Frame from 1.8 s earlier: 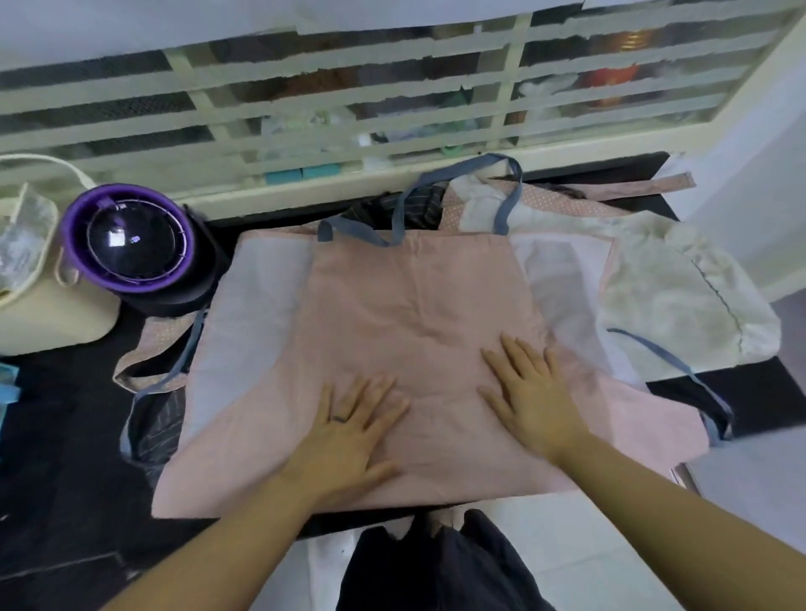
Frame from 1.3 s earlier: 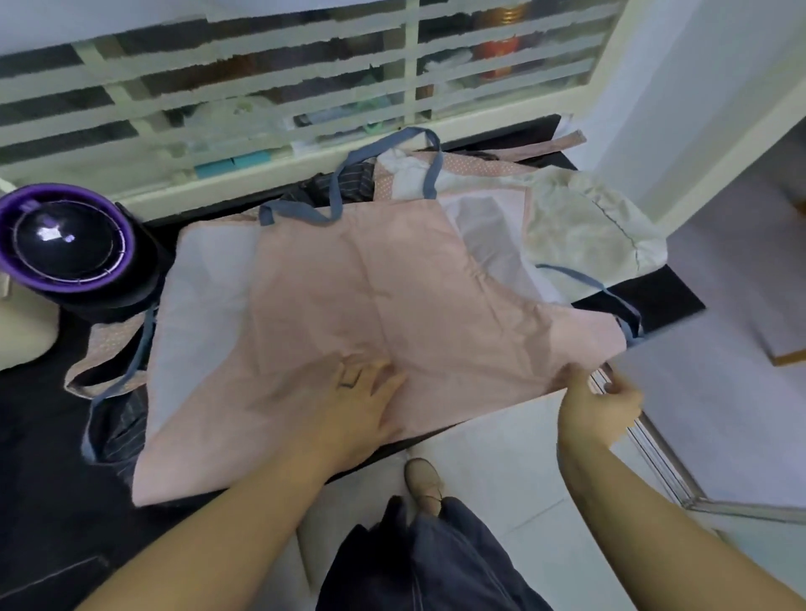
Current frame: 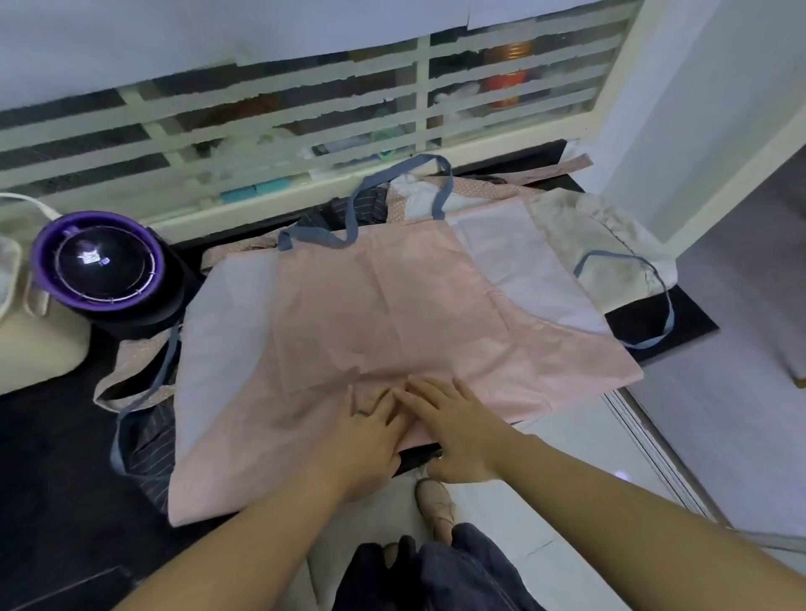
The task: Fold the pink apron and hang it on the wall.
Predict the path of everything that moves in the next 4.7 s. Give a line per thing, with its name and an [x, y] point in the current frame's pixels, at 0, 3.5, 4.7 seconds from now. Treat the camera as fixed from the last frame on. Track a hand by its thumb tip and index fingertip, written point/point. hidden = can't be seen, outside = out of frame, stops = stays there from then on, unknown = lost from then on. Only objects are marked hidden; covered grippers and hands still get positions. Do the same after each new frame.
pink apron with blue straps: [390, 340] [359, 370] [359, 363]
left hand: [399, 448]/[412, 394] [205, 388]/[179, 401] [209, 382]/[205, 346]
right hand: [431, 458]/[398, 385] [387, 344]/[391, 341] [366, 331]/[374, 329]

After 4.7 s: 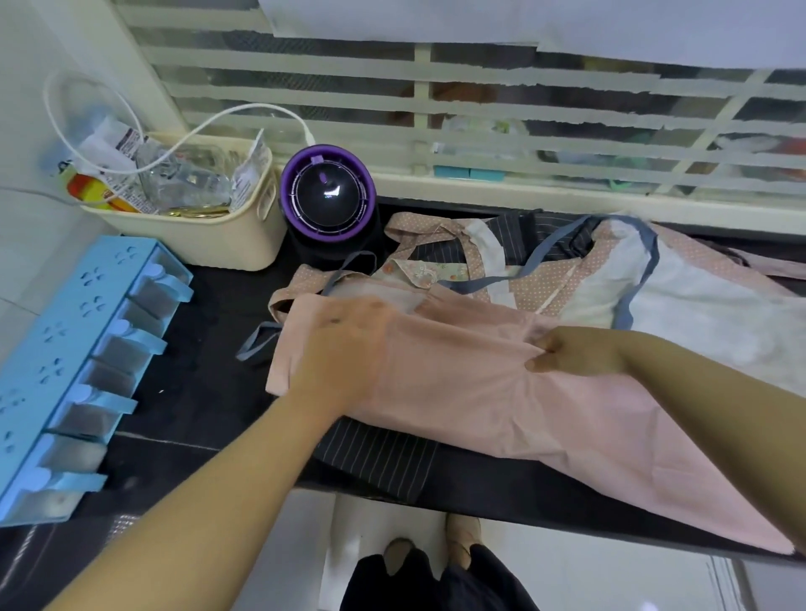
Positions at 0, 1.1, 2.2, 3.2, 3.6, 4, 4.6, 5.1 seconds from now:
pink apron with blue straps: [504, 391] [516, 366] [520, 366] [520, 387] [514, 388] [511, 385] [514, 392] [515, 391]
left hand: [367, 340]/[378, 307] [450, 294]/[441, 295] [377, 359]/[390, 368] [436, 434]/[455, 387] [427, 414]/[457, 363] [433, 435]/[458, 363] [470, 461]/[533, 402] [540, 318]/[549, 317]
right hand: [522, 362]/[524, 361] [579, 309]/[611, 320] [492, 404]/[460, 372] [521, 453]/[507, 399] [681, 506]/[662, 438] [786, 484]/[784, 449] outside [646, 361]/[639, 325]

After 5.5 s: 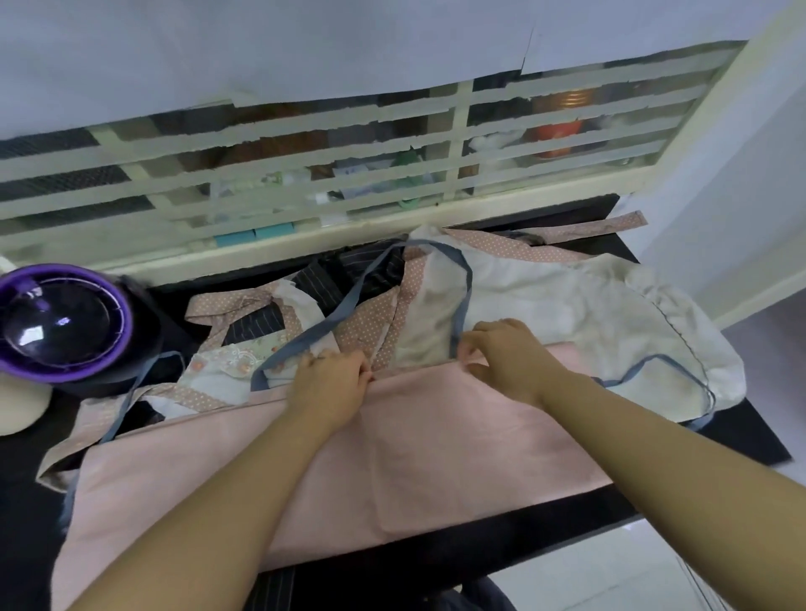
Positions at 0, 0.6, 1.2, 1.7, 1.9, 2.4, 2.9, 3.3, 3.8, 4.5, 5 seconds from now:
pink apron with blue straps: [365, 460] [365, 466] [361, 464] [363, 463] [361, 457] [356, 445] [331, 452] [316, 450] [302, 454] [349, 448] [357, 447]
left hand: [369, 361]/[365, 365] [358, 373]/[357, 380] [307, 390]/[301, 395] [324, 567]/[336, 503] [289, 581]/[320, 506] [320, 488]/[326, 483] [231, 468]/[215, 483] [127, 469]/[121, 470] [90, 457]/[77, 468] [352, 455]/[347, 405] [351, 473]/[352, 403]
right hand: [461, 356]/[458, 355] [470, 375]/[474, 369] [488, 348]/[486, 355] [388, 566]/[365, 501] [418, 542]/[385, 488] [402, 504]/[383, 476] [408, 430]/[408, 421] [413, 423]/[412, 399] [418, 422]/[412, 395] [460, 437]/[470, 414] [544, 395]/[537, 394]

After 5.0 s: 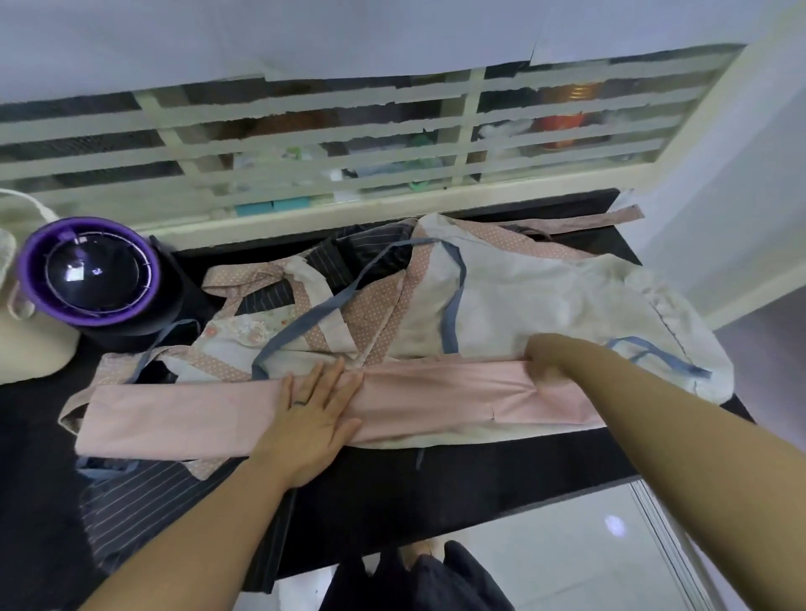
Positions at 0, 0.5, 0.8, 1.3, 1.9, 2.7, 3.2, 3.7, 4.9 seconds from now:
pink apron with blue straps: [359, 406] [361, 406] [364, 406] [360, 404] [348, 407] [357, 400] [352, 391] [352, 391] [361, 395]
left hand: [354, 421]/[356, 365] [406, 407]/[390, 358] [412, 417]/[387, 357] [420, 422]/[387, 355] [409, 416]/[389, 355] [242, 462]/[273, 423] [203, 387]/[177, 408] [141, 385]/[148, 383] [387, 422]/[376, 380]
right hand: [536, 370]/[530, 370] [589, 360]/[584, 359] [579, 350]/[576, 341] [427, 408]/[425, 374] [465, 398]/[465, 368] [406, 439]/[386, 416] [394, 371]/[409, 380] [399, 367]/[429, 385] [483, 331]/[518, 356]

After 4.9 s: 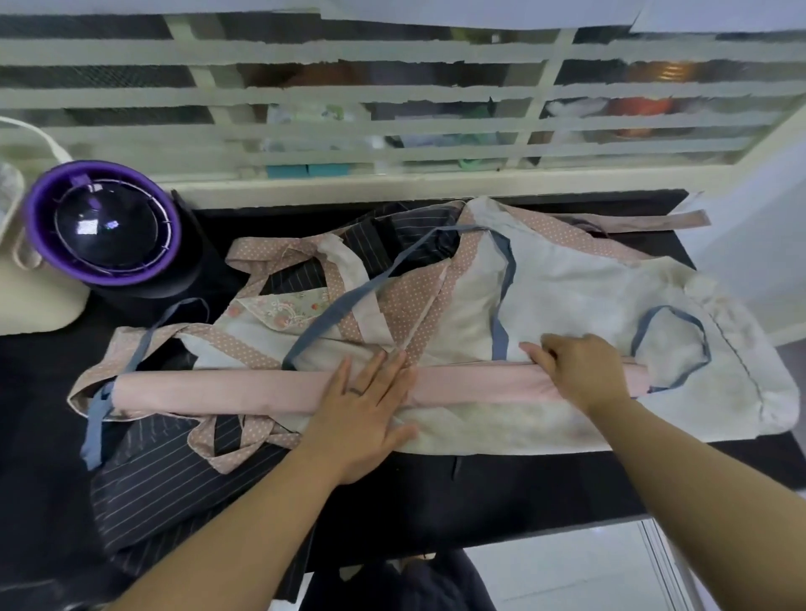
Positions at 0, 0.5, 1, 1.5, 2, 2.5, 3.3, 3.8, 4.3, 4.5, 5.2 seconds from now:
pink apron with blue straps: [384, 388] [374, 388] [409, 383] [374, 361] [256, 371] [268, 398] [279, 406] [275, 441] [332, 423] [371, 441] [341, 89]
left hand: [410, 421]/[400, 373] [416, 423]/[411, 357] [419, 428]/[409, 354] [371, 451]/[362, 401] [214, 371]/[219, 361] [168, 410]/[170, 386] [156, 416]/[153, 395] [214, 433]/[248, 436] [270, 333]/[305, 324] [310, 305]/[353, 310] [334, 67]/[358, 90]
right hand: [526, 334]/[559, 365] [586, 346]/[586, 341] [458, 367]/[461, 367] [370, 391]/[369, 361] [380, 416]/[324, 364] [367, 409]/[306, 376] [273, 405]/[285, 386] [249, 442]/[265, 406] [412, 350]/[373, 280] [342, 383]/[272, 354] [313, 69]/[376, 205]

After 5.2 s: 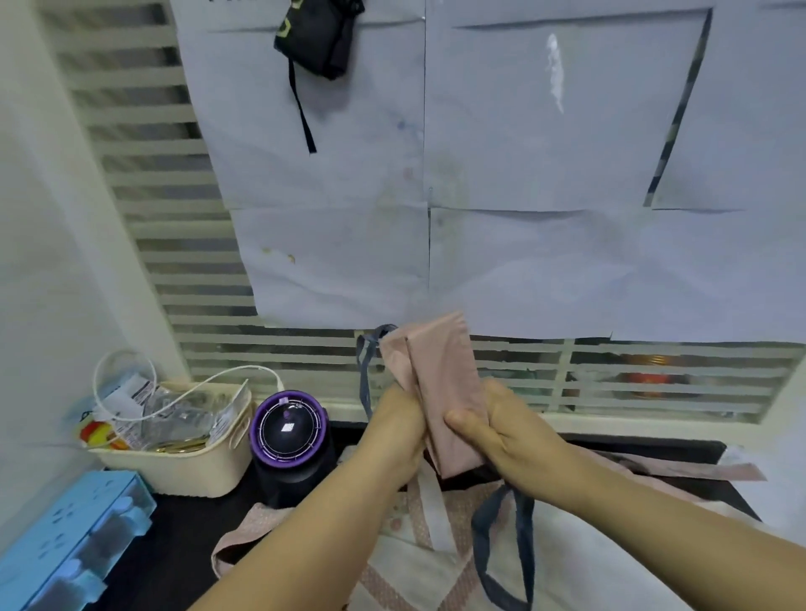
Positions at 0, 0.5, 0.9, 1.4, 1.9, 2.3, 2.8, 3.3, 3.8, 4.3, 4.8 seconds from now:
pink apron with blue straps: [443, 393] [454, 360] [451, 327] [443, 306] [460, 326] [436, 308] [401, 301] [450, 303] [463, 277] [469, 274] [450, 275]
left hand: [439, 378]/[449, 391] [435, 286]/[435, 297] [411, 284]/[423, 281] [401, 209]/[449, 244] [478, 298]/[479, 290] [443, 274]/[438, 249] [400, 251]/[395, 233] [462, 265]/[459, 242] [418, 228]/[416, 222] [431, 243]/[446, 236] [449, 280]/[450, 259]
right hand: [442, 405]/[453, 436] [457, 378]/[464, 400] [440, 339]/[491, 364] [430, 318]/[467, 346] [446, 235]/[445, 252] [518, 210]/[518, 217] [509, 336]/[494, 361] [447, 256]/[448, 201] [464, 228]/[444, 223] [478, 213]/[448, 210] [464, 222]/[439, 228]

